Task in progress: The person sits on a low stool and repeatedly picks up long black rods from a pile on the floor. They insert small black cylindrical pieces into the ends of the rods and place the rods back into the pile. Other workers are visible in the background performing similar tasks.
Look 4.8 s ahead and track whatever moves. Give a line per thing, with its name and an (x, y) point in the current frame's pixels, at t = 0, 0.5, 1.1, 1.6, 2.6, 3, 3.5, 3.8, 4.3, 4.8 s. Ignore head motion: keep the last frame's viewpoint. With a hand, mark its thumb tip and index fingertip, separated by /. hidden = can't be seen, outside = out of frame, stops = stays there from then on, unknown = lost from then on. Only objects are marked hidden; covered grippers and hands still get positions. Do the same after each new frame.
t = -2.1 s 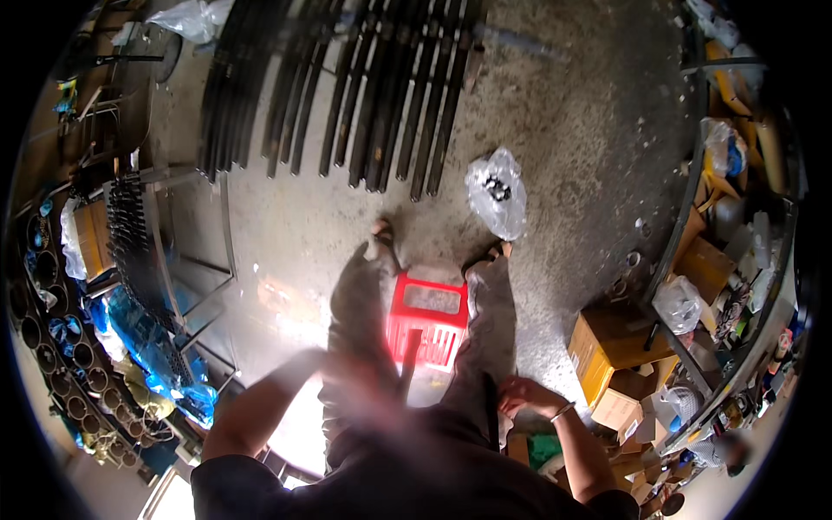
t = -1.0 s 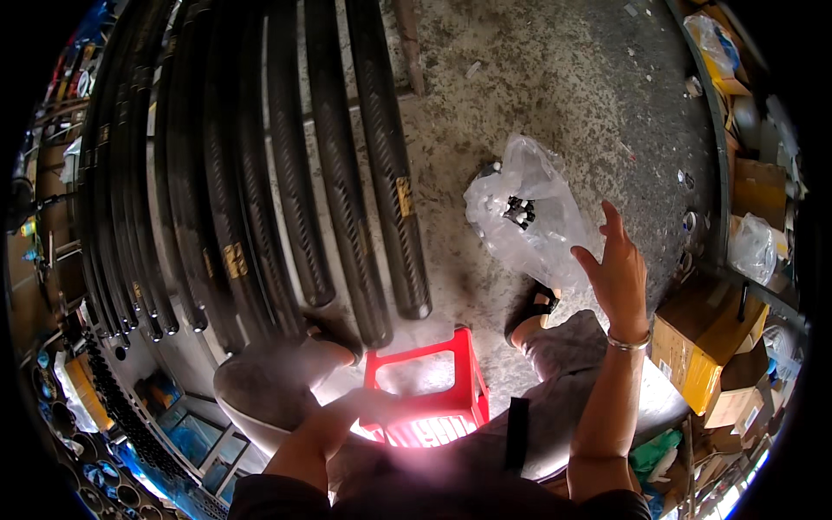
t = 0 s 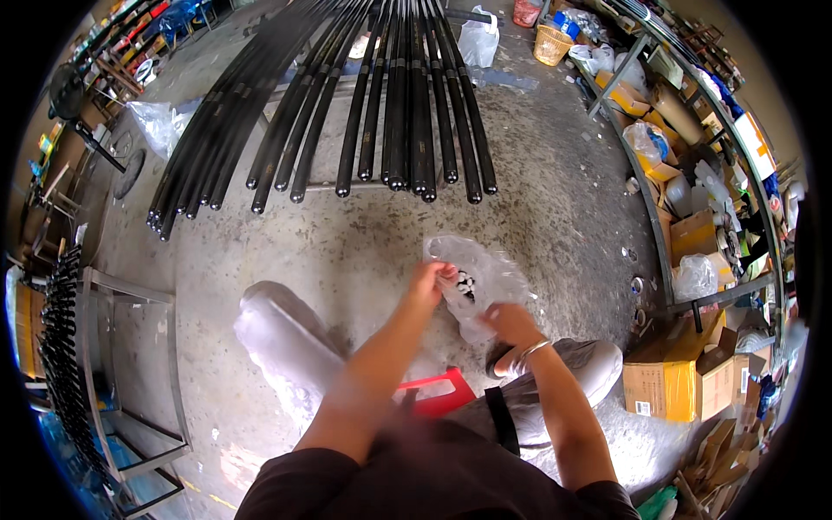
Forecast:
clear plastic bag of black caps: (473, 282) (472, 300) (457, 293) (443, 289) (466, 271) stops
long black rod: (473, 104) (473, 104) (473, 104) (473, 104) (475, 67) (475, 78) (488, 82) (489, 87) (496, 88) (495, 91)
left hand: (444, 265)/(440, 256) (430, 292)/(418, 285) (413, 299)/(415, 300) (396, 266)/(382, 270) (468, 175)/(490, 175) (503, 179)/(518, 173) (511, 173)/(523, 169) (514, 175)/(524, 172) (508, 176)/(518, 172) (504, 178)/(516, 173)
right hand: (480, 322)/(489, 309) (497, 308)/(522, 302) (492, 285)/(487, 286) (491, 272)/(480, 285) (517, 195)/(505, 214) (528, 208)/(506, 227) (533, 201)/(511, 217) (523, 206)/(517, 228) (536, 199)/(515, 224) (525, 203)/(510, 217)

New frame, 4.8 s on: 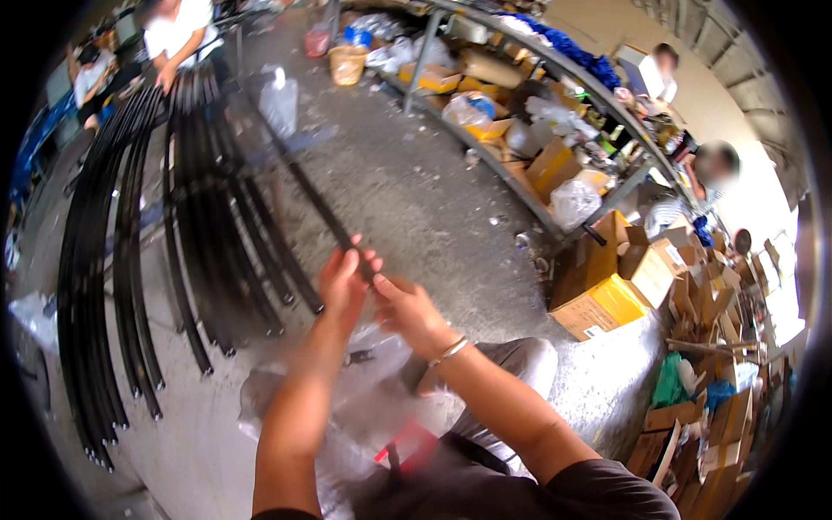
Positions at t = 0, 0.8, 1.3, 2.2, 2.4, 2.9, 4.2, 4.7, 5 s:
long black rod: (299, 175) (304, 179) (302, 182) (293, 150) (294, 150) (287, 174) (267, 203) stops
long black rod: (260, 208) (260, 208) (260, 208) (260, 208) (260, 208) (260, 208) (247, 210) (251, 219) (245, 221)
small black end cap: (380, 284) (385, 287) (385, 294) (394, 312) (389, 314) (396, 315) hidden (355, 334) (354, 339)
left hand: (349, 252)/(358, 239) (359, 248)/(366, 235) (357, 248)/(364, 236) (375, 266)/(373, 264) (371, 267)/(368, 262) (352, 254)/(358, 240) (306, 273)/(325, 264) stops
right hand: (379, 276)/(372, 290) (393, 272)/(379, 288) (386, 276)/(380, 292) (395, 291)/(379, 299) (390, 291)/(373, 299) (396, 291)/(387, 300) (334, 298)/(336, 319) (341, 291)/(329, 317) (344, 293)/(332, 321)

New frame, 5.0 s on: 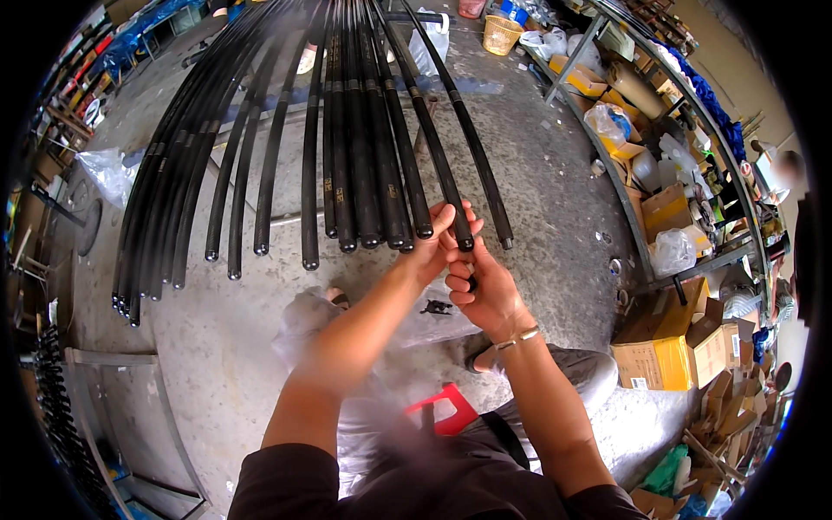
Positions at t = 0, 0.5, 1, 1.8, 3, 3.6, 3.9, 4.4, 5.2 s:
clear plastic bag of black caps: (437, 315) (437, 315) (437, 315) (437, 315) (437, 315) (437, 315) (437, 315) (445, 323) (444, 332)
long black rod: (428, 126) (430, 130) (432, 133) (432, 137) (448, 98) (443, 114) (438, 140) (432, 118) (432, 118)
long black rod: (400, 127) (400, 127) (400, 127) (400, 127) (400, 127) (400, 127) (400, 127) (411, 121) (412, 182)
small black end cap: (472, 282) (468, 279) (467, 279) (466, 283) (473, 292) (475, 306) (457, 322) hidden hidden
small black end cap: (465, 244) (465, 245) (468, 246) (467, 249) (478, 276) (481, 296) (464, 314) hidden hidden
left hand: (450, 204)/(467, 207) (452, 204)/(467, 204) (453, 204)/(469, 205) (452, 203)/(468, 206) (473, 226)/(474, 226) (456, 205)/(479, 196) (441, 212)/(462, 210) (415, 199)/(432, 189) (411, 199)/(439, 195)
right hand: (481, 236)/(459, 257) (485, 233)/(461, 249) (484, 233)/(464, 247) (481, 235)/(464, 253) (485, 256)/(467, 258) (481, 279)/(476, 275) (462, 299)/(456, 304) (454, 315)/(454, 318) (452, 354)/(450, 347)

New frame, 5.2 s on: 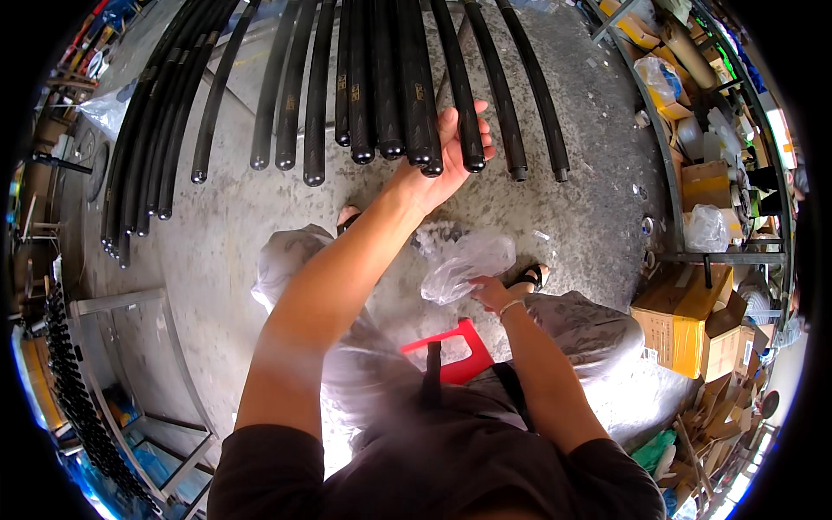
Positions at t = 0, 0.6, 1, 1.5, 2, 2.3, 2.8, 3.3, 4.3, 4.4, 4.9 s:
clear plastic bag of black caps: (468, 265) (479, 248) (470, 274) stops
long black rod: (458, 75) (467, 61) (454, 3) (451, 2) (455, 6) (456, 8) (458, 14) (464, 24) (467, 44) stops
small black end cap: (474, 164) (487, 164) (489, 174) (491, 178) (492, 182) (493, 185) (492, 191) (497, 191) (498, 195) (497, 188) (496, 199)
left hand: (449, 107)/(483, 107) (462, 111)/(493, 104) (473, 121)/(494, 121) (480, 127)/(498, 126) (482, 126)/(499, 123) (481, 125)/(498, 125) (483, 130)/(500, 128) (485, 132)/(501, 134) stops
right hand: (472, 289)/(471, 280) (503, 264)/(511, 245) (507, 172)/(465, 185) (506, 175)/(470, 204) (521, 175)/(479, 194) (518, 170)/(474, 185) (514, 179)/(478, 191) (517, 182)/(483, 188) (516, 179)/(480, 189) (518, 185)/(485, 189) (519, 187)/(490, 197)

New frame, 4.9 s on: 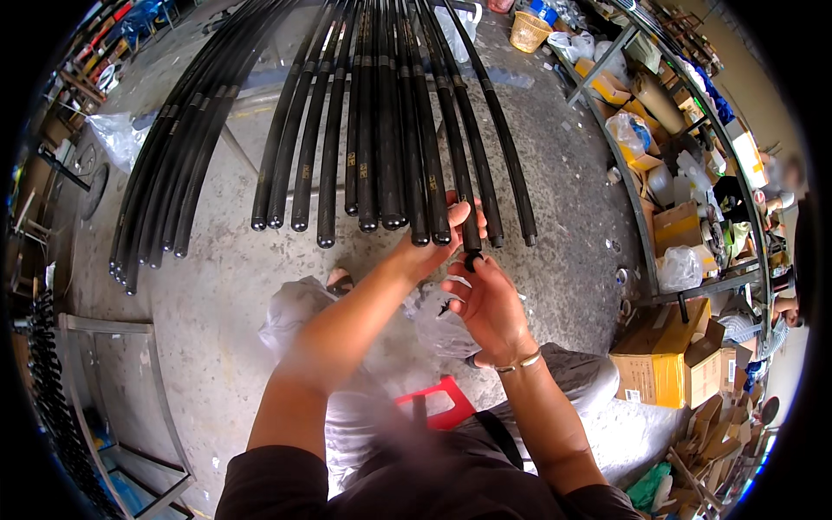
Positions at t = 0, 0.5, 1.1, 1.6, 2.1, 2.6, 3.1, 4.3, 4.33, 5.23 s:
long black rod: (454, 130) (460, 98) (465, 107) (491, 117) stops
long black rod: (426, 127) (426, 127) (426, 127) (426, 127) (438, 121) (442, 104) (449, 118) (449, 119) stops
small black end cap: (472, 261) (471, 292) (494, 304) (507, 288) (518, 273) (514, 264) (496, 297) (476, 292) (475, 291) (467, 290)
small black end cap: (442, 238) (442, 238) (442, 238) (442, 238) (452, 245) (462, 239) (469, 238) (470, 245) stops
left hand: (468, 207)/(477, 205) (477, 230)/(473, 227) (492, 222)/(490, 220) (468, 218)/(479, 218) (423, 187)/(453, 185) (434, 179)/(481, 179) (444, 178)/(471, 182) (455, 183)/(472, 192) stops
right hand: (491, 250)/(467, 259) (481, 263)/(459, 265) (504, 268)/(475, 264) (544, 248)/(513, 238) (534, 242)/(515, 241) (532, 240)/(519, 238) (495, 280)/(487, 275) (491, 239)/(458, 254) stops

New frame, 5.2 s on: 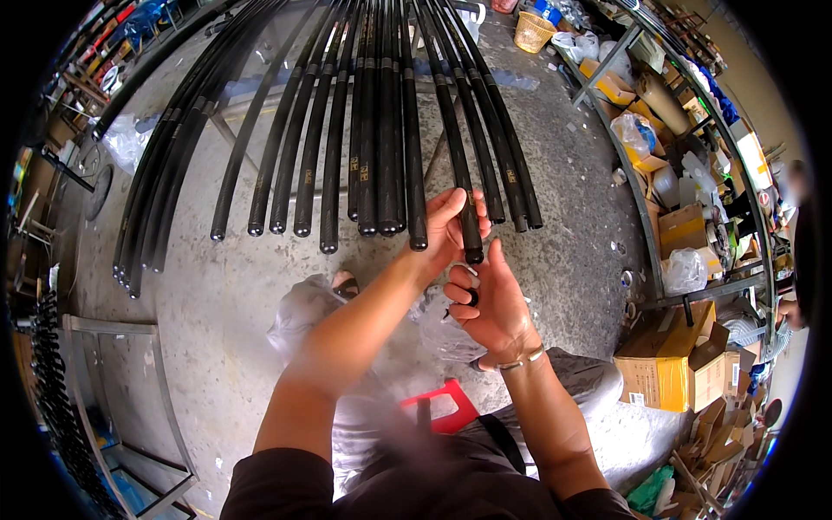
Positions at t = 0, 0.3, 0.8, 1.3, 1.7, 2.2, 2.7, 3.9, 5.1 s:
long black rod: (451, 130) (454, 132) (453, 131) (454, 134) (452, 129) (460, 97) (458, 109) (474, 101) (468, 89)
long black rod: (411, 127) (411, 127) (411, 127) (411, 127) (411, 127) (411, 127) (411, 127) (411, 127) (441, 109)
small black end cap: (472, 296) (472, 295) (473, 300) (473, 302) (469, 302) (475, 310) (487, 325) hidden hidden
small black end cap: (474, 256) (474, 258) (475, 259) (476, 261) (472, 277) (475, 292) (484, 309) hidden hidden
left hand: (462, 188)/(479, 198) (462, 189)/(479, 199) (463, 189)/(480, 199) (461, 189)/(478, 198) (464, 191)/(480, 196) (481, 222)/(478, 225) (485, 228)/(483, 231) (539, 154)/(514, 141) (460, 180)/(442, 129)
right hand: (497, 241)/(465, 258) (498, 242)/(467, 259) (498, 244)/(468, 263) (494, 248)/(468, 265) (491, 253)/(464, 264) (487, 272)/(462, 277) (495, 289)/(483, 290) (530, 311)/(527, 308) (478, 263)/(447, 274)

